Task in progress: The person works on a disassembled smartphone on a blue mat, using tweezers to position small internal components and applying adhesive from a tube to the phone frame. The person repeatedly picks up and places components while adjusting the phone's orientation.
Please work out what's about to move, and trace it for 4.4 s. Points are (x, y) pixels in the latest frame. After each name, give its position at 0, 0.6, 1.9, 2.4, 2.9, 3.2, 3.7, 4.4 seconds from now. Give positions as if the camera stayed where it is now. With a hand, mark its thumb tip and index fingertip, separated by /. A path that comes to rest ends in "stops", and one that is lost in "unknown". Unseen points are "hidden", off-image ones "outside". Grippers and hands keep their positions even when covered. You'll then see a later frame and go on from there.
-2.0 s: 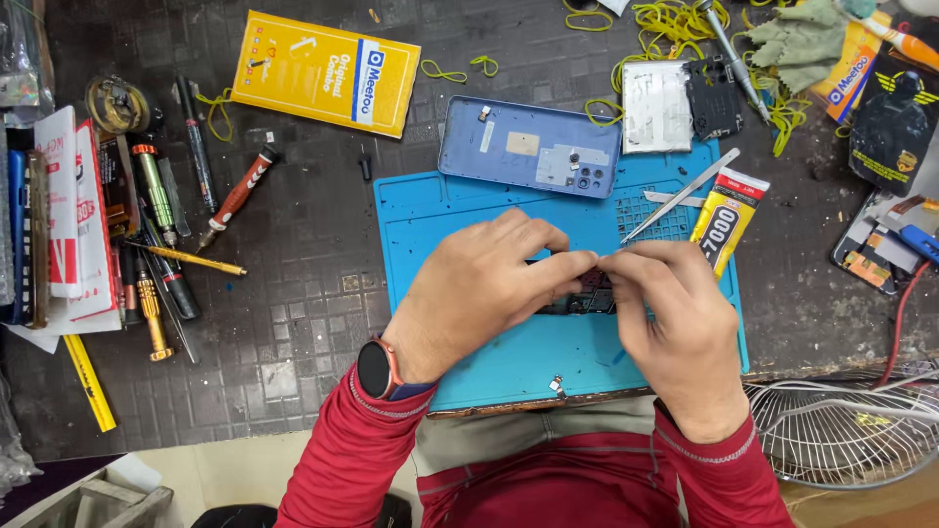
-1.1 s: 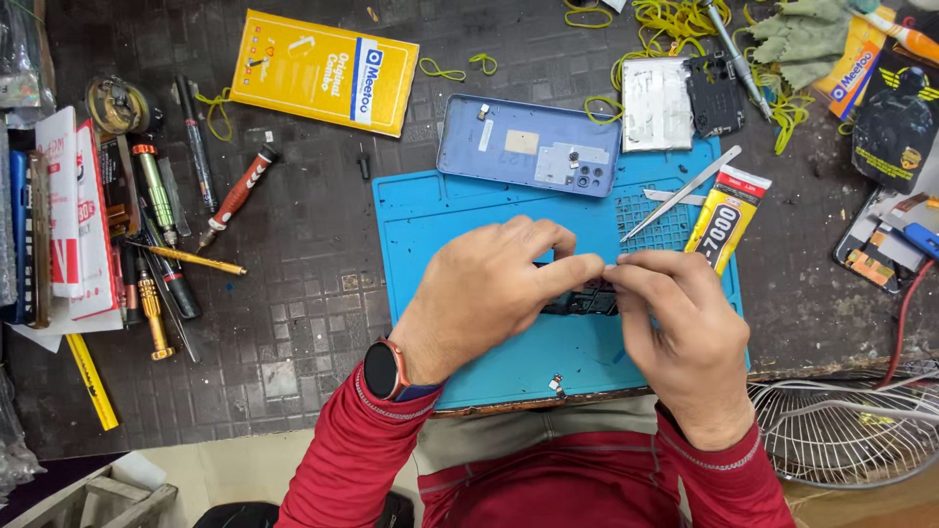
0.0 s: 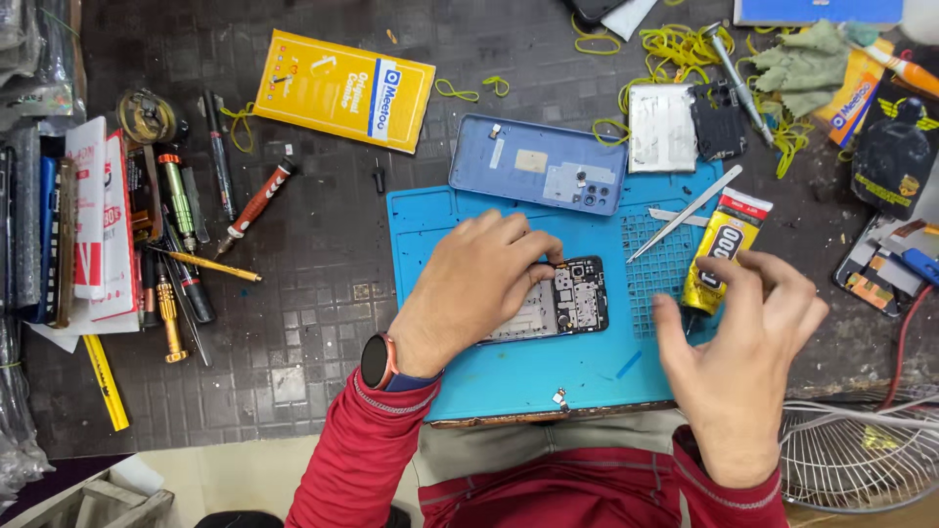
metal tweezers: (685, 213) (685, 213) (709, 255) (639, 260) stops
yellow T-7000 adhesive tube: (723, 254) (788, 211) (769, 212) stops
right hand: (671, 312)/(711, 278) (741, 270)/(787, 231) (680, 248)/(684, 239) (622, 260)/(633, 250) (617, 260)/(628, 254) (618, 258)/(629, 252) stops

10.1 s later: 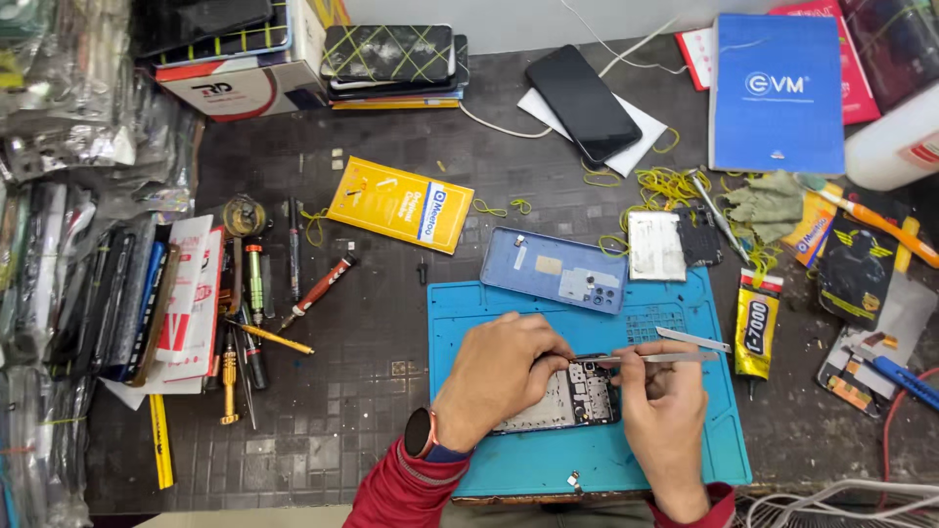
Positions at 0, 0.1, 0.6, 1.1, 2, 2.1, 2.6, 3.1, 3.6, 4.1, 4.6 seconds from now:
disassembled smartphone frame: (547, 399) (550, 399) (550, 397) (550, 393) (551, 380) (550, 378) (552, 379) (552, 381) (550, 377) (551, 383) (553, 396)
metal tweezers: (644, 358) (648, 356) (688, 378) (681, 363) (683, 350) (676, 345) (651, 341) stops
left hand: (560, 364)/(563, 360) (559, 364)/(565, 360) (562, 367)/(562, 357) (565, 367)/(564, 353) (559, 349)/(567, 332) (559, 350)/(565, 334) (561, 349)/(557, 336) (558, 349)/(557, 337) (565, 427)/(560, 340) (555, 429)/(561, 344) (558, 433)/(561, 361)
right hand: (629, 356)/(643, 353) (634, 354)/(646, 348) (706, 363)/(680, 360) (686, 353)/(663, 350) (657, 383)/(708, 330) (647, 391)/(692, 345) (617, 422)/(629, 386) (598, 425)/(583, 328) (595, 414)/(585, 337) (599, 423)/(590, 347) (596, 426)/(588, 365)

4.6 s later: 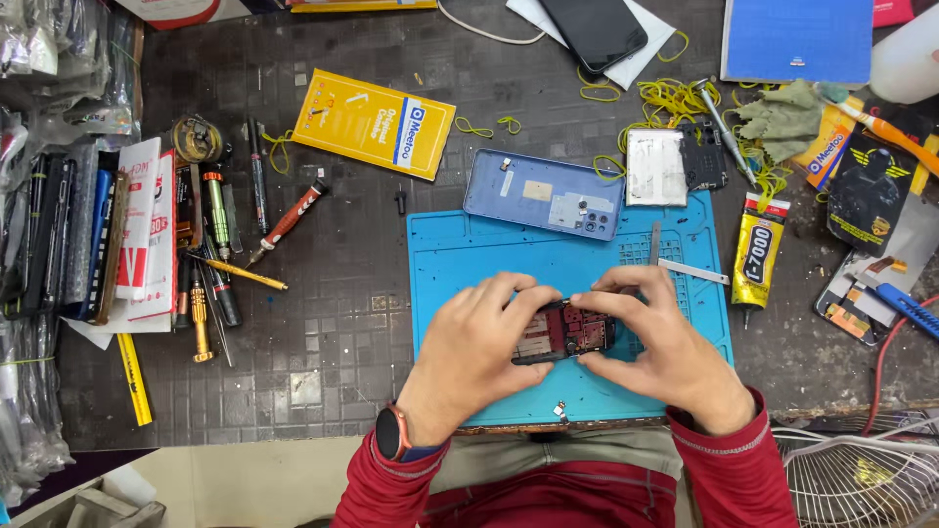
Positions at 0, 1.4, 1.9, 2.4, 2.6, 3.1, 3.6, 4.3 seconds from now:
disassembled smartphone frame: (541, 333) (566, 340) (568, 342) (564, 338) (565, 336) (568, 321) (578, 317) (581, 316)
metal tweezers: (654, 254) (654, 254) (654, 254) (654, 254) (654, 254) (656, 279) (670, 285) (690, 295)
left hand: (546, 370)/(550, 296) (551, 358)/(569, 310) (551, 361)/(568, 311) (551, 367)/(566, 307) (552, 367)/(564, 304) (568, 344)/(558, 309) (573, 327)/(571, 309) (572, 333)/(572, 317)
right hand: (587, 363)/(580, 300) (590, 364)/(596, 319) (589, 364)/(598, 319) (592, 360)/(617, 306) (592, 356)/(629, 300) (649, 314)/(684, 289) (688, 312)/(689, 296) (658, 302)/(659, 287)

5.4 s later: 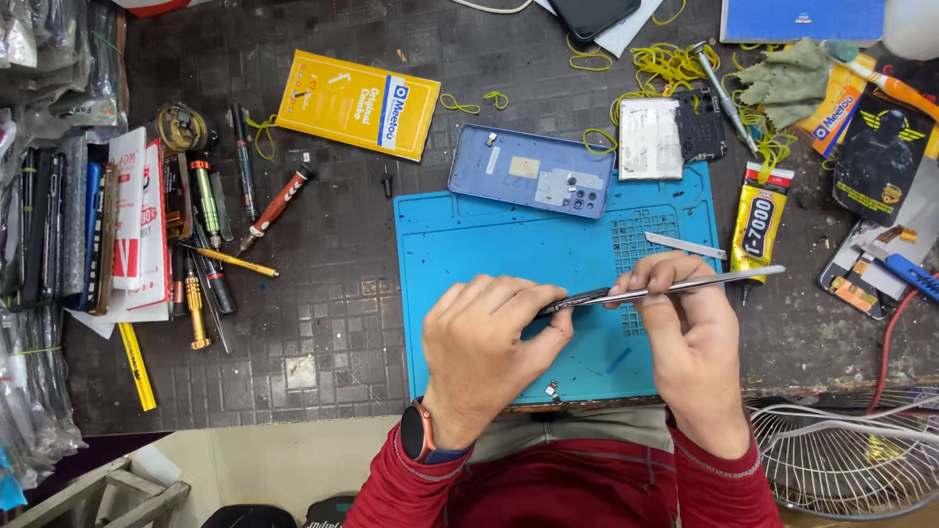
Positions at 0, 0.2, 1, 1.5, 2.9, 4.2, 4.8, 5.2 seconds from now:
disassembled smartphone frame: (555, 307) (556, 308) (559, 317) stops
metal tweezers: (676, 286) (678, 285) (658, 265) stops
yellow T-7000 adhesive tube: (759, 223) (759, 223) (760, 207) (816, 323) (675, 344) (671, 341) (685, 339) (690, 338)
left hand: (562, 308)/(554, 296) (563, 309)/(553, 298) (566, 321)/(558, 309) stops
right hand: (644, 292)/(652, 287) (647, 299)/(654, 287) (735, 257)/(783, 239) (742, 311)/(776, 301) (626, 321)/(628, 306) (626, 315)/(630, 304) (635, 308)/(645, 297) (641, 308)/(651, 295)

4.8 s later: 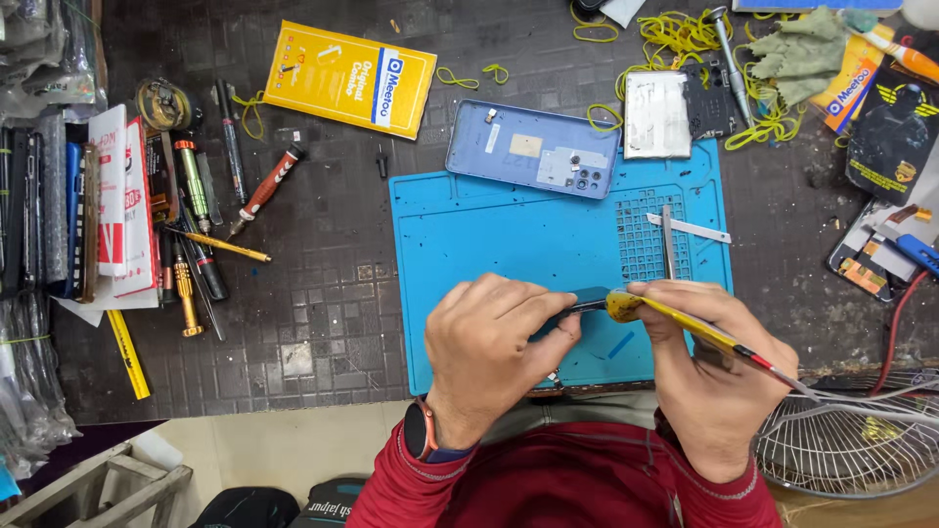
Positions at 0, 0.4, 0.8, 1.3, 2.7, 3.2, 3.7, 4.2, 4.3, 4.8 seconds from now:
disassembled smartphone frame: (560, 311) (561, 310) (564, 307) (560, 297) (554, 293) (571, 279) (541, 274) stops
yellow T-7000 adhesive tube: (697, 331) (703, 331) (778, 255) (765, 225) stops
left hand: (575, 316)/(565, 301) (574, 315)/(565, 301) (574, 312)/(565, 297) (571, 300)/(561, 285) (561, 307)/(565, 295) (564, 293)/(559, 280) (563, 252)/(551, 231) (583, 330)/(551, 216) (576, 333)/(554, 220) (570, 324)/(560, 241)
right hand: (643, 298)/(655, 286) (650, 298)/(661, 284) (721, 267)/(758, 250) (618, 315)/(614, 298) (609, 313)/(592, 289) (611, 305)/(590, 279) (595, 250)/(584, 229) (597, 252)/(584, 239) (597, 250)/(584, 236) (627, 323)/(655, 307)

